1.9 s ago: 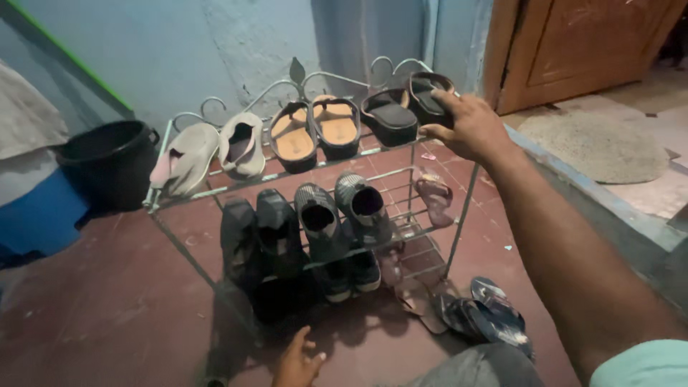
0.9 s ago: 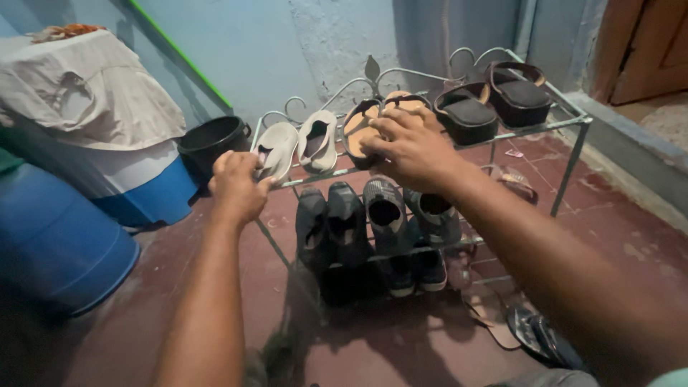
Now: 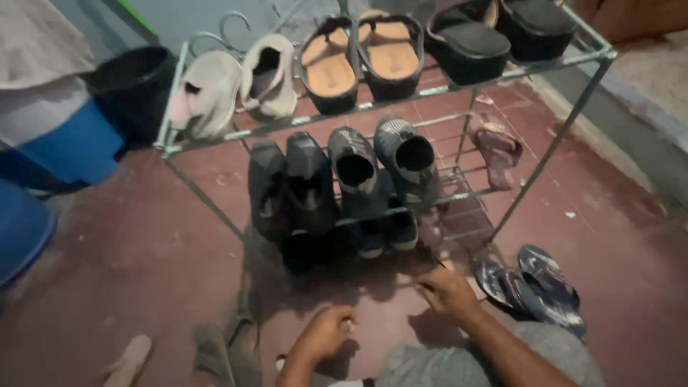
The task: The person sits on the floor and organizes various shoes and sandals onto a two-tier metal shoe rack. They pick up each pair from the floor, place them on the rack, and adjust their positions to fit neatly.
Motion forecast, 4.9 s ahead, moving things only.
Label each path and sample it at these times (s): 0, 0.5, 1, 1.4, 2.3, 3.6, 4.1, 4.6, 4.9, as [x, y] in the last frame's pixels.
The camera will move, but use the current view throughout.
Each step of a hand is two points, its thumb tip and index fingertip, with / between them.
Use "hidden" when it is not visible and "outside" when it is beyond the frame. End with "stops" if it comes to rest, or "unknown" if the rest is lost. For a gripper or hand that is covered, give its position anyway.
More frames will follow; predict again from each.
pink flip-flop: [432, 226] [432, 226] [430, 230] [429, 231] [449, 305] [405, 319] stops
grey striped sneaker: [409, 160] [409, 160] [409, 160] [409, 160] [409, 160] [409, 160] [413, 168] [468, 295] [445, 209]
left hand: [348, 322]/[351, 314] [363, 342]/[360, 325] [366, 341]/[362, 326] [368, 340]/[364, 326] [366, 341]/[362, 325] stops
right hand: [418, 285]/[418, 276] [414, 312]/[413, 302] [437, 247]/[451, 242] [435, 246]/[442, 247] [501, 286]/[508, 274] [436, 248]/[443, 227] [425, 205]/[441, 176] [499, 315]/[514, 305] [460, 237]/[468, 228]

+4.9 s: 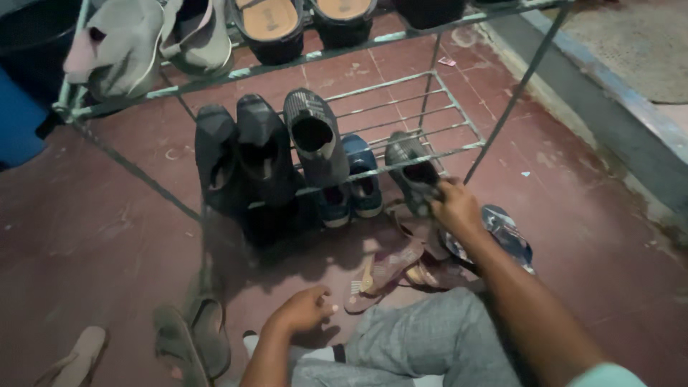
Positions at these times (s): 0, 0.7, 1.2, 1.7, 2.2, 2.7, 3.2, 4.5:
grey striped sneaker: [414, 172] [400, 160] [400, 160] [400, 160] [405, 149] [407, 155] [410, 154] [395, 163]
grey striped sneaker: [316, 137] [316, 137] [330, 140] [481, 238] [456, 173] [445, 150] [447, 149] [432, 162]
black slip-on shoe: [264, 148] [264, 148] [264, 148] [264, 148] [264, 148] [264, 148] [264, 148] [346, 142]
left hand: [333, 310]/[330, 294] [334, 290]/[330, 267] [326, 289]/[321, 270] [382, 245]/[381, 210] [412, 199]/[412, 181] [406, 198]/[406, 185] [420, 229]/[410, 197] [349, 305]/[342, 280]
right hand: [429, 201]/[437, 191] [363, 217]/[372, 191] [337, 195]/[350, 167] [527, 282]/[525, 260] [472, 205]/[483, 191] [446, 201]/[458, 174] [452, 205]/[454, 175] [356, 198]/[370, 166]

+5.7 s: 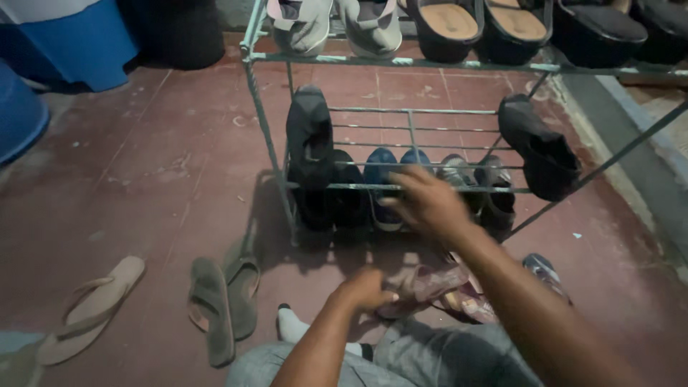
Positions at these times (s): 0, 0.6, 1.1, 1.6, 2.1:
black slip-on shoe: [310, 138] [382, 156] [484, 138] [514, 151] [507, 148]
left hand: [394, 298]/[385, 280] [371, 197]/[343, 173] [473, 148]/[463, 133] [501, 151]/[486, 143] [460, 242]/[452, 239]
right hand: [391, 206]/[394, 175] [406, 236]/[399, 213] [524, 239]/[524, 212] [547, 202]/[560, 172] [475, 267]/[474, 243]

